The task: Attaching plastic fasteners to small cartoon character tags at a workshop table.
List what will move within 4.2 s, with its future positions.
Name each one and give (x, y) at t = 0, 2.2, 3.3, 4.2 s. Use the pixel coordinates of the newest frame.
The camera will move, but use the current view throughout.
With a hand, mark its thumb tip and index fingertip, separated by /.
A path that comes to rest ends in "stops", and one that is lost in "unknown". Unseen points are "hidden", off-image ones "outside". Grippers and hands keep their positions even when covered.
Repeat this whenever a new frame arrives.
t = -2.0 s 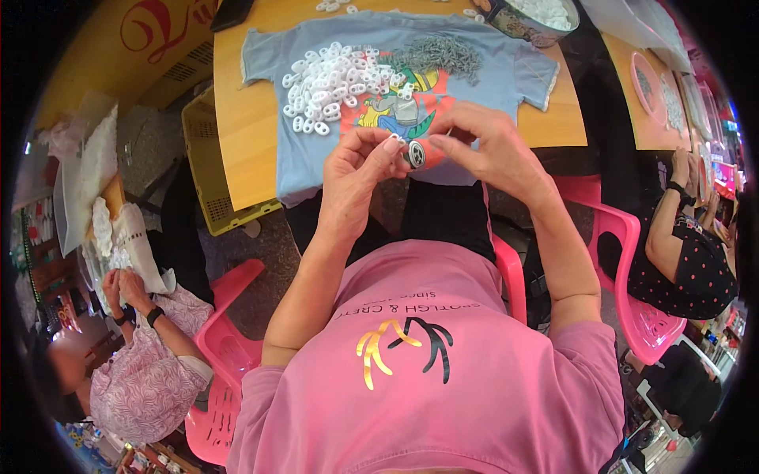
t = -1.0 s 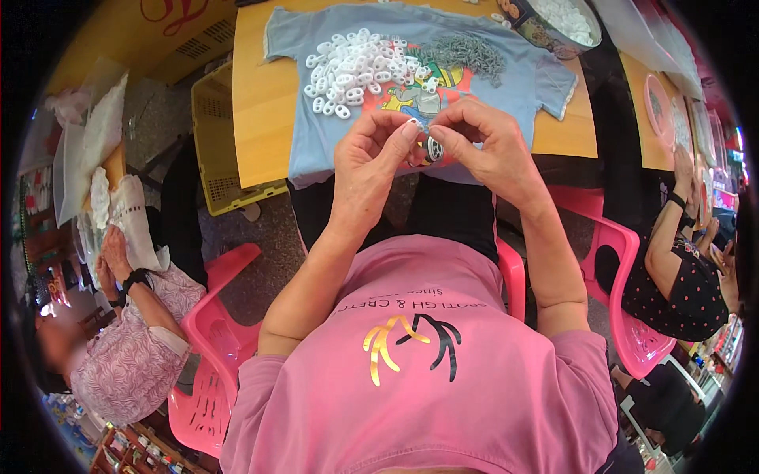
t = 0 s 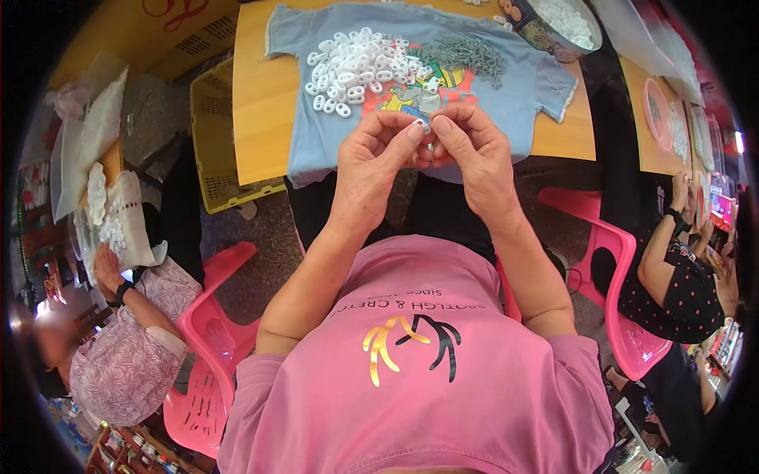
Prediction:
right hand: (443, 123)/(434, 117) (436, 119)/(433, 132) (424, 126)/(432, 130) (423, 134)/(430, 134)

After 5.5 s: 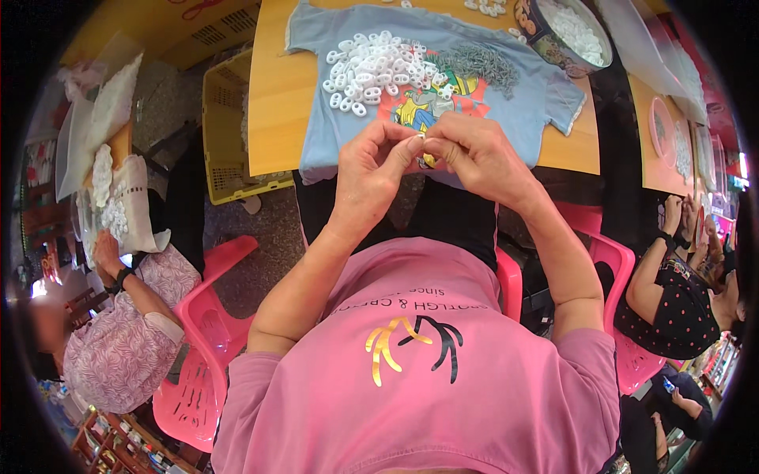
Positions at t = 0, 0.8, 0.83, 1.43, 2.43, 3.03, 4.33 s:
small white plastic insert: (421, 136) (417, 141) (416, 143) (320, 147) (372, 121) (374, 119) (379, 121)
left hand: (418, 139)/(416, 140) (411, 145)/(410, 146) (412, 147)/(410, 148) (321, 153)/(323, 151) (368, 126)/(372, 125) (370, 124)/(373, 121) (375, 128)/(378, 126)
right hand: (433, 143)/(438, 144) (429, 148)/(432, 143) (429, 149)/(432, 145) (365, 116)/(371, 105) (405, 112)/(395, 101) (402, 117)/(398, 102) (397, 125)/(392, 109)

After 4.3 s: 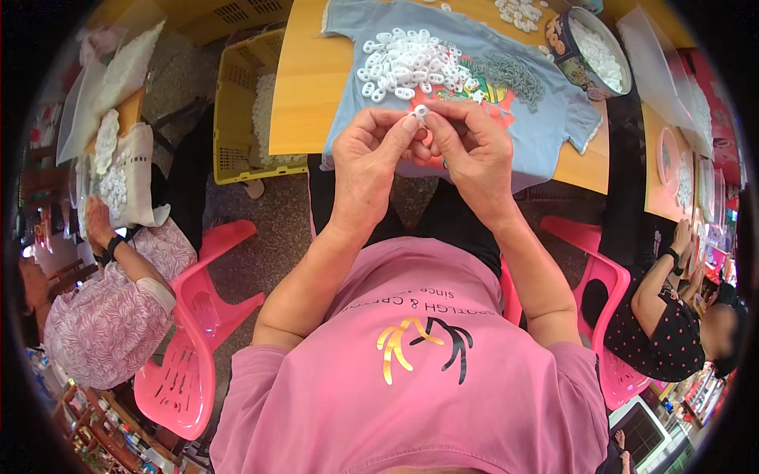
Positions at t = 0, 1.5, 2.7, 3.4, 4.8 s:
white oval plastic fastener shell: (421, 111) (384, 125) hidden hidden hidden
small white plastic insert: hidden (489, 96) (483, 95) (492, 115) (503, 135)
left hand: (412, 121)/(413, 120) (384, 130)/(408, 124) (404, 122)/(407, 102) (474, 123)/(476, 116) (482, 143)/(484, 134)
right hand: (432, 121)/(428, 105) (401, 133)/(413, 91) (493, 101)/(493, 97) (495, 122)/(480, 124) (527, 139)/(523, 135)

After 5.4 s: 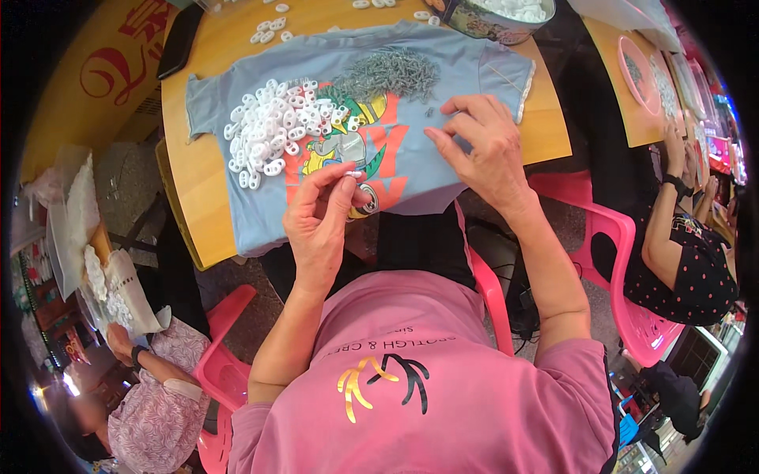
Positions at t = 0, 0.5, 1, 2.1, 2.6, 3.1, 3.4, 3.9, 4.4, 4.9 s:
small grey metal spring: (429, 113) (428, 110) (439, 98) (437, 104) (444, 107) (443, 107) (442, 112) (439, 112) (445, 112) (451, 108)
right hand: (442, 132)/(448, 125) (438, 116)/(442, 107) (451, 106)/(447, 101) (445, 111)/(437, 102) (450, 107)/(436, 100) (446, 110)/(439, 96) (446, 118)/(435, 104) (448, 116)/(435, 101) (448, 113)/(442, 105) (456, 109)/(454, 103)

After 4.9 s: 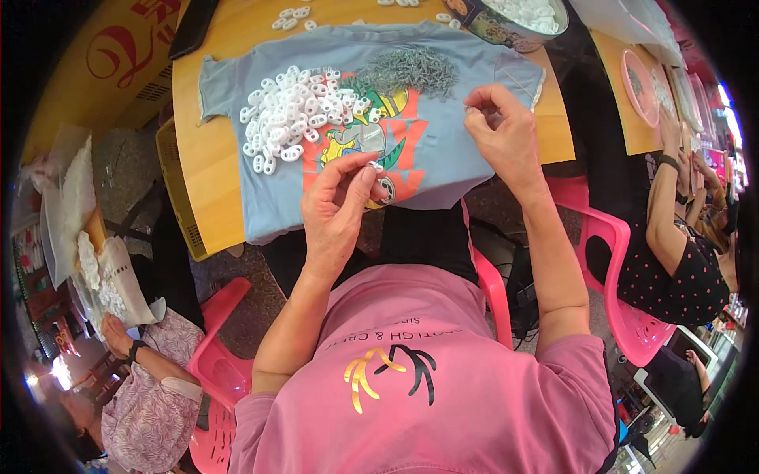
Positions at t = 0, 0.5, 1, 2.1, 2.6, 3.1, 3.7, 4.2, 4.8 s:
small white plastic insert: (376, 166) (377, 165) hidden (375, 156) (379, 170) (377, 187) (381, 184) (374, 181) (364, 179)
small grey metal spring: (467, 108) hidden hidden hidden (390, 160) (387, 172) (386, 175) hidden hidden
right hand: (472, 109)/(470, 103) (476, 106)/(473, 98) (473, 105)/(472, 95) (442, 125)/(437, 112) (406, 157)/(394, 152) (400, 164)/(390, 161) (396, 171)/(392, 164) (385, 176)/(384, 171) (394, 177)/(387, 161)

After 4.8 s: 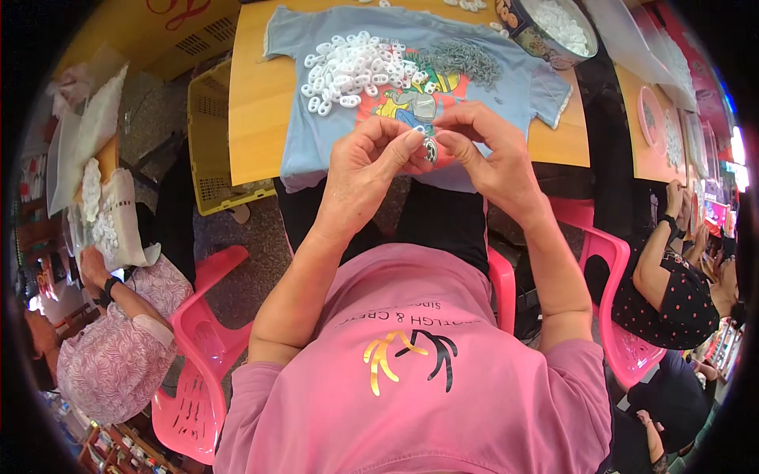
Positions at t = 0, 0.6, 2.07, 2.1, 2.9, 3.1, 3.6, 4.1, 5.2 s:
small white plastic insert: (421, 129) (430, 148) (368, 128) (368, 127) (382, 130) (382, 129) (382, 129) (385, 128) hidden
white oval plastic fastener shell: hidden hidden (391, 115) (393, 115) (397, 120) (396, 120) (396, 119) (394, 122) (379, 149)
left hand: (415, 133)/(418, 137) (427, 156)/(423, 161) (360, 132)/(366, 125) (361, 131)/(367, 125) (378, 133)/(380, 132) (376, 131)/(382, 131) (377, 130)/(380, 129) (382, 132)/(382, 131) (378, 154)/(403, 131)
right hand: (448, 131)/(444, 118) (439, 154)/(447, 152) (393, 119)/(386, 101) (397, 118)/(389, 100) (406, 116)/(389, 103) (406, 113)/(387, 104) (406, 119)/(387, 103) (406, 122)/(390, 106) (393, 145)/(393, 86)

